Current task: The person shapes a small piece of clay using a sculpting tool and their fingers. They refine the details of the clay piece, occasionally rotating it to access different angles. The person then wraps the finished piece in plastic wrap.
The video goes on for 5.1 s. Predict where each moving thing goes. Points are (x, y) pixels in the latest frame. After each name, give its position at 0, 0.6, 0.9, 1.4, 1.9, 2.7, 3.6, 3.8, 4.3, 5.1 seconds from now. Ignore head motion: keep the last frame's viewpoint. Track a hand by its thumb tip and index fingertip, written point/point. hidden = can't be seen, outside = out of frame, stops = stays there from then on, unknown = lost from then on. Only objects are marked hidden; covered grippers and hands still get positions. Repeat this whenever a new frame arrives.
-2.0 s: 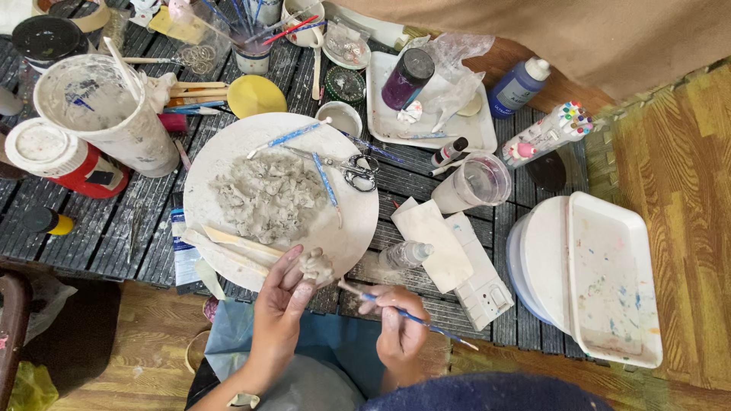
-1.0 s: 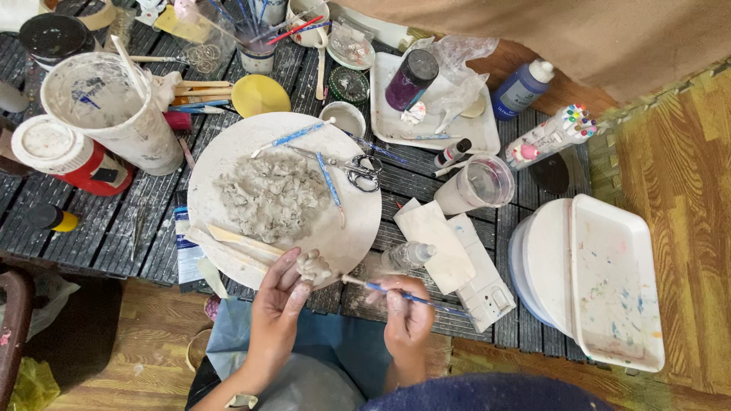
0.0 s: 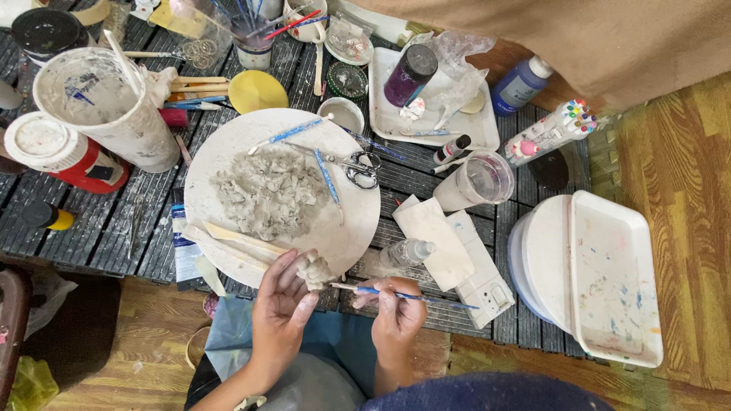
small gray clay figurine: (314, 269) (316, 269) (311, 268) (316, 278) (322, 297) (315, 270) (323, 261) (324, 260) (307, 262) (305, 262)
thin blue paintbrush: (404, 296) (408, 286) (397, 282) (354, 294) (358, 294) (420, 314) (400, 324) (391, 320) (376, 306) (390, 313)
left hand: (315, 295)/(292, 251) (313, 291)/(296, 249) (298, 283)/(295, 248) (290, 275)/(309, 251) (306, 289)/(326, 261) (302, 281)/(320, 252) (311, 275)/(321, 245) (313, 275)/(321, 244) (286, 268)/(319, 248) (287, 276)/(314, 239)
right hand: (386, 290)/(381, 283) (391, 280)/(385, 277) (392, 281)/(386, 273) (316, 307)/(347, 289) (316, 315)/(347, 294) (419, 310)/(397, 294) (382, 309)/(376, 301) (374, 307)/(367, 299) (360, 302)/(355, 293) (378, 306)/(377, 297)

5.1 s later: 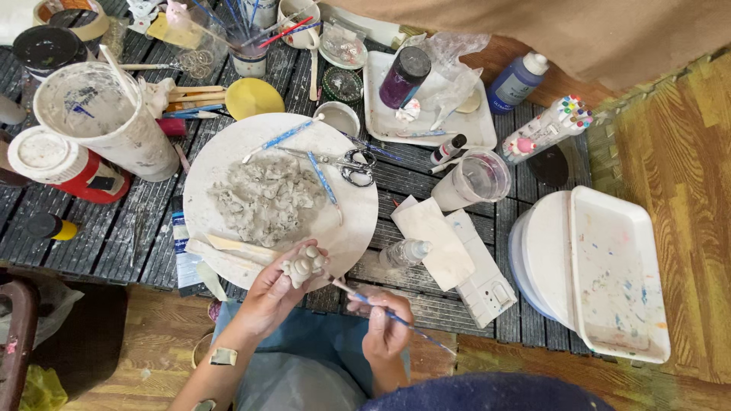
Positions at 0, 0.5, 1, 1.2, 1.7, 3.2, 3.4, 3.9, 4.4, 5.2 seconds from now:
small gray clay figurine: (304, 266) (316, 276) (326, 282) (330, 284) (341, 286) (299, 276) (294, 283) (283, 291) (292, 293) (302, 291)
thin blue paintbrush: (389, 314) (412, 302) (395, 317) (394, 319) (400, 318) (421, 261) (404, 285) (380, 303) (340, 310) (361, 295)
left hand: (286, 279)/(312, 242) (305, 293)/(313, 244) (322, 298)/(325, 258) (325, 300)/(328, 261) (336, 305)/(337, 266) (277, 283)/(309, 256) (268, 290)/(309, 266) (253, 284)/(297, 281) (265, 285)/(304, 282) (277, 291)/(313, 277)
right hand: (377, 307)/(376, 298) (403, 294)/(399, 287) (367, 302)/(377, 297) (365, 299)/(373, 294) (369, 296)/(376, 289) (407, 257)/(403, 252) (383, 279)/(383, 276) (361, 302)/(359, 293) (310, 304)/(325, 299) (330, 295)/(346, 280)

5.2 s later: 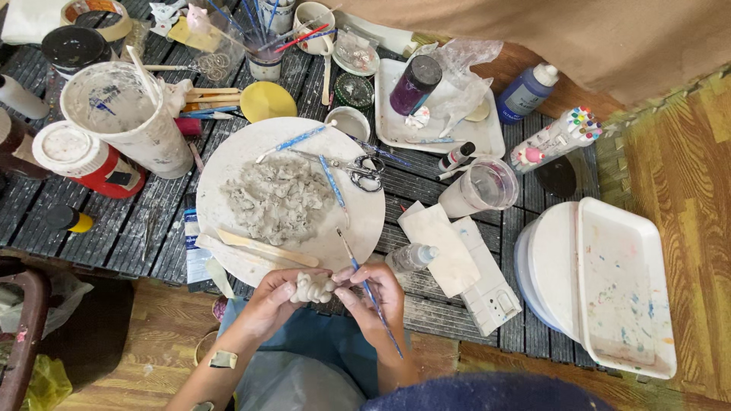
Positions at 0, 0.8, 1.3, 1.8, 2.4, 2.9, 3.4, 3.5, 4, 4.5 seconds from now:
thin blue paintbrush: (370, 293) (379, 297) (352, 301) (359, 298) (359, 294) (358, 293) (368, 293) (367, 294) (366, 294) (361, 286)
left hand: (288, 287)/(322, 276) (281, 264)/(319, 270) (282, 268)/(316, 272) (287, 278)/(324, 273) (291, 280)/(325, 268) (294, 283)/(322, 266) (290, 280)/(325, 273) (290, 281)/(324, 272) (291, 282)/(323, 273) (292, 289)/(324, 266)
right hand: (339, 293)/(356, 278) (356, 286)/(370, 276) (314, 298)/(344, 283) (319, 302)/(352, 279) (324, 299)/(351, 276) (326, 292)/(350, 273) (340, 285)/(359, 278) (339, 285)/(356, 278) (338, 285)/(357, 278) (329, 290)/(350, 269)

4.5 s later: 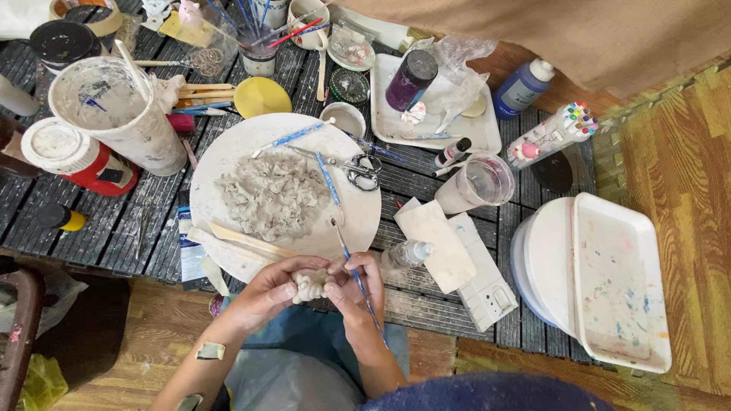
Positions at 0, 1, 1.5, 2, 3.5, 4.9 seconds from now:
small gray clay figurine: (312, 284) (327, 297) (333, 300) (329, 287) (349, 277) (348, 283)
thin blue paintbrush: (360, 283) (351, 271) (354, 271) (356, 291) (375, 279) (372, 282)
left hand: (290, 287)/(321, 263) (316, 314)/(316, 276) (327, 318)/(322, 280) (329, 299)/(302, 294) (333, 292)/(340, 265) (327, 285)/(336, 272)
right hand: (327, 287)/(348, 266) (345, 278)/(333, 257) (343, 275)/(338, 258) (329, 305)/(343, 277) (347, 292)/(354, 267) (345, 298)/(353, 271)

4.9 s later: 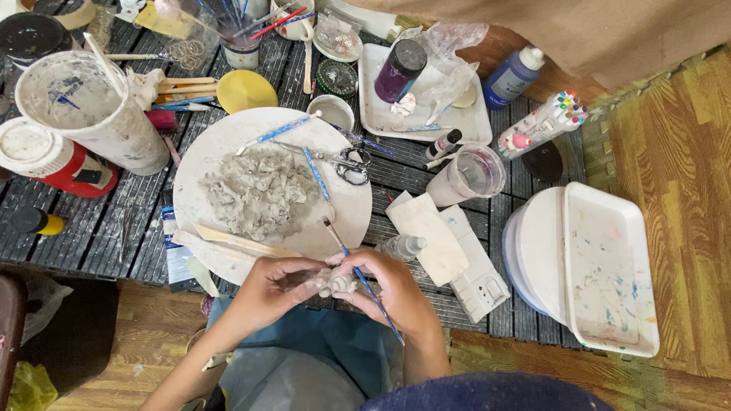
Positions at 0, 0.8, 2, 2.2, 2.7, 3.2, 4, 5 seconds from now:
small gray clay figurine: (338, 282) (343, 283) (329, 253) (329, 253) (329, 256) (329, 254) (324, 258) (323, 260)
thin blue paintbrush: (363, 281) (370, 269) (363, 280) (364, 282) (359, 290) (363, 293) (389, 278) (401, 280)
left hand: (317, 284)/(326, 271) (312, 266)/(331, 258) (306, 266)/(317, 243) (316, 272)/(319, 242) (322, 278)/(322, 235) (322, 277)/(325, 244) (307, 267)/(327, 253) (306, 270)/(323, 249)
right hand: (336, 297)/(343, 270) (350, 299)/(349, 268) (328, 277)/(354, 257) (331, 276)/(354, 255) (331, 278)/(351, 274) (333, 277)/(356, 273) (380, 272)/(372, 273) (401, 274)/(388, 272)

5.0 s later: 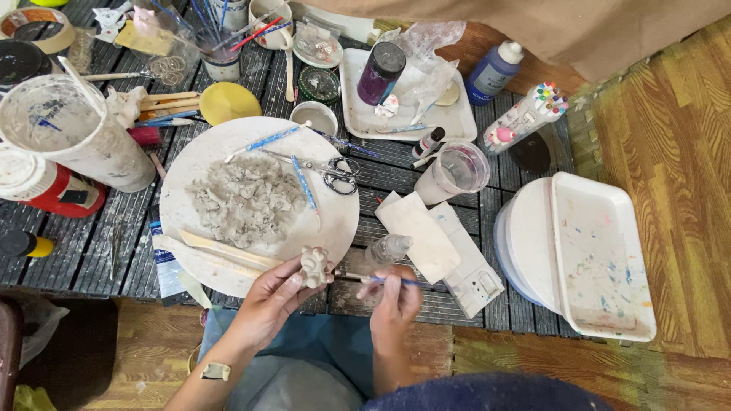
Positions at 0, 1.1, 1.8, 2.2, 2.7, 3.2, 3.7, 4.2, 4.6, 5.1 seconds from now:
small gray clay figurine: (315, 266) (316, 270) (314, 270) (276, 255) (265, 255) (272, 258) (283, 273) (283, 276) (287, 275) (286, 264)
thin blue paintbrush: (393, 281) (401, 285) (400, 288) (370, 244) (297, 235) (359, 249) (334, 282) (336, 287) (340, 290) (373, 289)
left hand: (298, 277)/(314, 255) (303, 282)/(312, 256) (307, 288)/(308, 253) (264, 273)/(266, 242) (260, 277)/(255, 245) (268, 281)/(262, 247) (289, 297)/(276, 252) (285, 305)/(276, 262) (287, 298)/(276, 267) (275, 284)/(271, 257)
right hand: (393, 276)/(380, 274) (377, 276)/(373, 270) (384, 272)/(380, 262) (347, 253)/(345, 255) (296, 264)/(310, 266) (337, 254)/(333, 251) (311, 266)/(309, 255) (313, 268)/(310, 260) (311, 278)/(317, 261) (344, 273)/(335, 267)

